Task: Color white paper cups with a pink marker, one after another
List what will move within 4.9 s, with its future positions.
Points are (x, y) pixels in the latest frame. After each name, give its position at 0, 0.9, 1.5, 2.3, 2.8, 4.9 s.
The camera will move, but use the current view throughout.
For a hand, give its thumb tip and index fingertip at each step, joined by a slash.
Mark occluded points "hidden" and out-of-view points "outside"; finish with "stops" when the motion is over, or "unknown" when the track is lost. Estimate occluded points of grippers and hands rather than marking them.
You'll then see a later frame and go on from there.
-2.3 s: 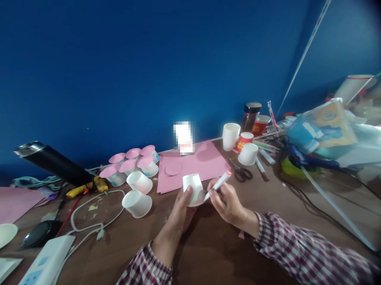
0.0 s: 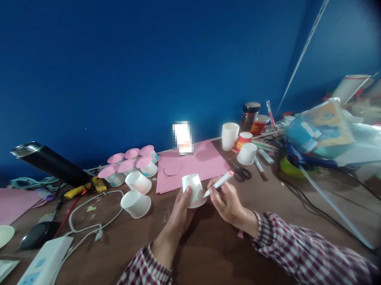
white paper cup: (193, 191) (193, 190) (192, 190) (188, 182) (188, 183) (195, 185)
left hand: (190, 185)/(199, 186) (188, 185)/(197, 186) (188, 185)/(197, 187) (181, 179)/(192, 176) (184, 181)/(193, 177) (185, 188)/(188, 177)
right hand: (211, 187)/(209, 191) (211, 186)/(210, 192) (211, 186)/(210, 193) (208, 184)/(203, 180) (203, 189)/(203, 179) (201, 192)/(204, 175)

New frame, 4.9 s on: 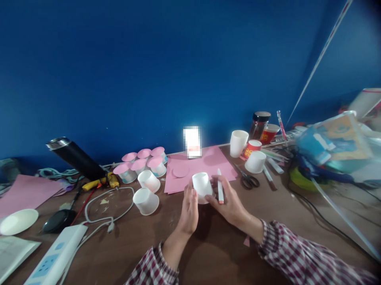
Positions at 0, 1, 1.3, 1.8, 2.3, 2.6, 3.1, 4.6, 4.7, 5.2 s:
white paper cup: (202, 188) (227, 177) (215, 187) (204, 191) (197, 187) (196, 188) (199, 188) stops
white marker with pink end: (220, 187) (211, 174) (214, 179) (219, 187) (222, 186) (222, 186) (218, 188) stops
left hand: (193, 190)/(196, 180) (190, 188)/(190, 180) (199, 190)/(199, 184) (206, 192)/(205, 184) (193, 183)/(198, 184) (193, 183)/(199, 185) (196, 185)/(201, 184) (207, 194)/(197, 183) stops
right hand: (209, 195)/(212, 179) (233, 169)/(213, 174) (222, 180)/(210, 177) (208, 197)/(209, 179) (207, 199)/(214, 174) (209, 194)/(214, 175) (208, 195)/(210, 178) (213, 188)/(210, 180) stops

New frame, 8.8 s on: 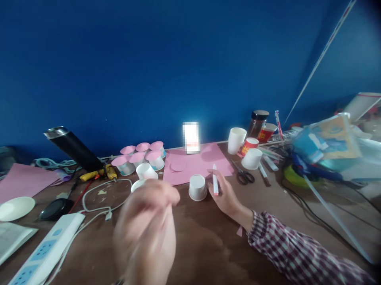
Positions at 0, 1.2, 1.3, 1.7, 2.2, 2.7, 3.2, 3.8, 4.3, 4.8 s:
white paper cup: (198, 188) (194, 177) (194, 177) (194, 177) (189, 177) (191, 177) (195, 177) (190, 169) (192, 172) (193, 173)
white marker with pink end: (215, 180) (225, 180) (224, 180) (222, 182) (224, 181) (224, 181) (223, 181) (220, 168) (219, 174) (218, 177)
right hand: (209, 183)/(207, 173) (217, 179)/(212, 178) (215, 179)/(212, 177) (214, 180)/(211, 179) (216, 179)/(213, 178) (216, 179)/(212, 178) (215, 179)/(212, 178) (209, 167)/(208, 167) (209, 174)/(206, 174) (207, 177)/(205, 175)

